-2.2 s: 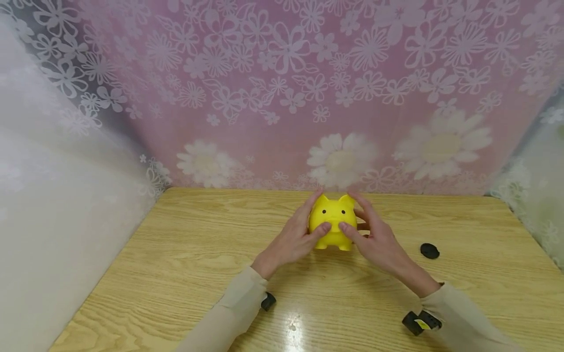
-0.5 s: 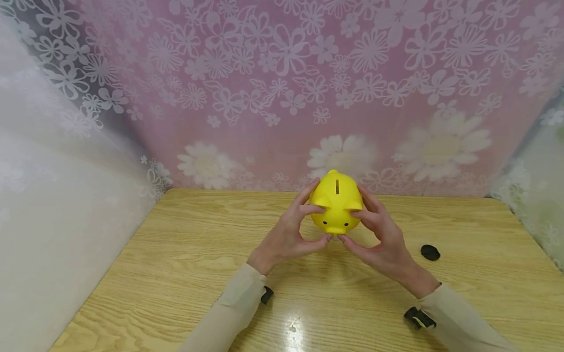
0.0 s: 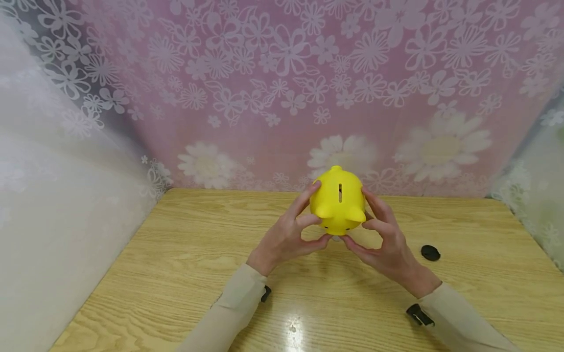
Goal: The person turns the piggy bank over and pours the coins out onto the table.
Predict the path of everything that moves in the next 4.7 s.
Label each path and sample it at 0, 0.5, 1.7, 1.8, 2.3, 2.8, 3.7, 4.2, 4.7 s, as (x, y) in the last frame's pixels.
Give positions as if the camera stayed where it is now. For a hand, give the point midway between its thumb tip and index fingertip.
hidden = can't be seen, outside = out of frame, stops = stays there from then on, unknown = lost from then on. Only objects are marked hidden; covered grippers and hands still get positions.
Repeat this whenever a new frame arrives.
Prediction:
yellow piggy bank: (338, 200) (337, 201) (335, 218) (334, 220) (333, 228) (332, 228) (335, 205) (332, 208) (331, 229)
left hand: (332, 228) (331, 228) (334, 206) (334, 205) (332, 205) (332, 211) (330, 229) (328, 224) (330, 200)
right hand: (361, 232) (359, 233) (353, 208) (353, 207) (351, 207) (349, 212) (356, 236) (352, 225) (347, 203)

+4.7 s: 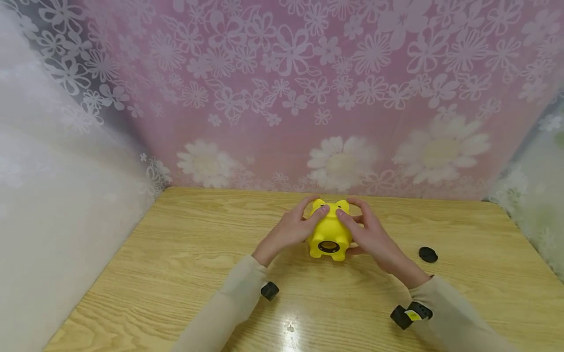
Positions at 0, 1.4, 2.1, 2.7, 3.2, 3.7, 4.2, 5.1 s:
yellow piggy bank: (330, 230) (332, 217) (331, 214) (329, 218) (330, 215) (329, 218) (329, 227) (329, 227)
left hand: (330, 201) (331, 217) (329, 225) (325, 233) (325, 234) (331, 218) (328, 210) (329, 215)
right hand: (347, 204) (351, 219) (351, 226) (346, 236) (347, 237) (347, 221) (345, 215) (344, 218)

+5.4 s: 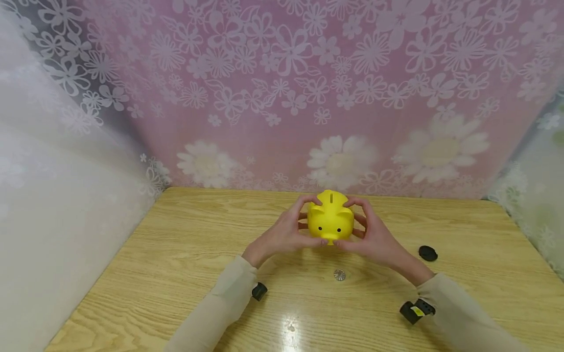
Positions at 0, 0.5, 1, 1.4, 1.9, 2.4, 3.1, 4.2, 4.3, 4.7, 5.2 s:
yellow piggy bank: (330, 217) (330, 208) (329, 206) (328, 205) (329, 205) (330, 208) (331, 217) (327, 225) (327, 225) (327, 226) (328, 213)
left hand: (330, 222) (326, 224) (326, 226) (325, 226) (325, 226) (327, 225) (331, 212) (327, 206) (327, 206) (329, 215) (328, 226)
right hand: (345, 224) (345, 225) (344, 226) (343, 228) (345, 228) (343, 225) (348, 215) (343, 210) (343, 211) (342, 217) (346, 230)

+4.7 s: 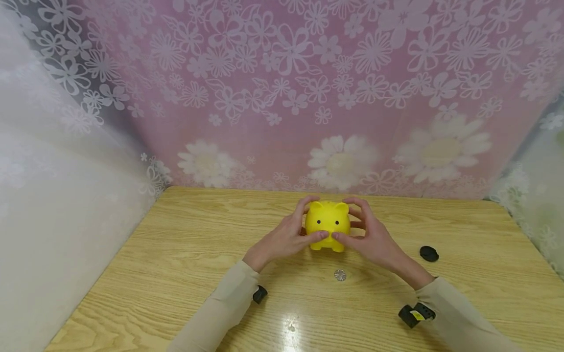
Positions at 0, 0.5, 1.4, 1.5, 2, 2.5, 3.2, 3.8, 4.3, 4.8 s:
yellow piggy bank: (328, 226) (329, 214) (328, 209) (328, 209) (329, 209) (331, 215) (327, 229) (330, 230) (331, 222) (329, 216)
left hand: (329, 215) (329, 226) (325, 229) (325, 229) (325, 229) (331, 220) (327, 206) (330, 214) (332, 222) (327, 231)
right hand: (343, 217) (347, 230) (346, 233) (346, 233) (345, 234) (347, 223) (345, 212) (345, 217) (347, 226) (345, 234)

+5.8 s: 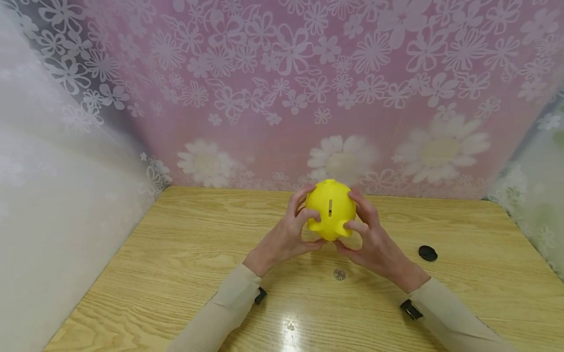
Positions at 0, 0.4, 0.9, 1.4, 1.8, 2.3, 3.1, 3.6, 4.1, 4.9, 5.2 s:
yellow piggy bank: (330, 209) (331, 220) (330, 227) (329, 227) (329, 228) (329, 222) (330, 208) (330, 213) (329, 219) (328, 222) (328, 224)
left hand: (328, 230) (331, 222) (330, 212) (329, 208) (328, 208) (330, 219) (326, 228) (327, 225) (326, 207) stops
right hand: (347, 232) (345, 222) (344, 215) (344, 213) (345, 212) (343, 222) (346, 233) (346, 226) (343, 209) stops

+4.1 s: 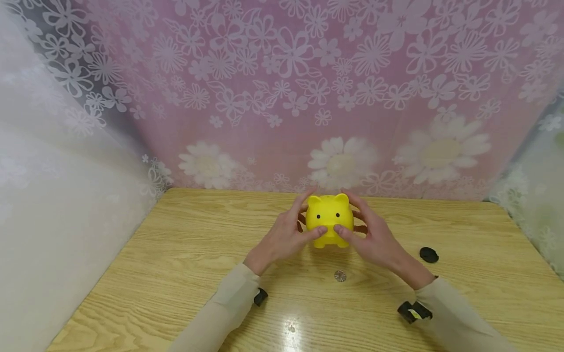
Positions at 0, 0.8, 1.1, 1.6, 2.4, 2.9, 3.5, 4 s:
yellow piggy bank: (330, 220) (329, 223) (329, 225) (331, 216) (330, 210) (330, 210) (332, 220) (339, 239)
left hand: (327, 208) (327, 205) (328, 207) (329, 226) (328, 231) (327, 232) (328, 233) (337, 241)
right hand: (343, 210) (347, 211) (346, 213) (346, 229) (346, 232) (347, 233) (345, 234) (350, 245)

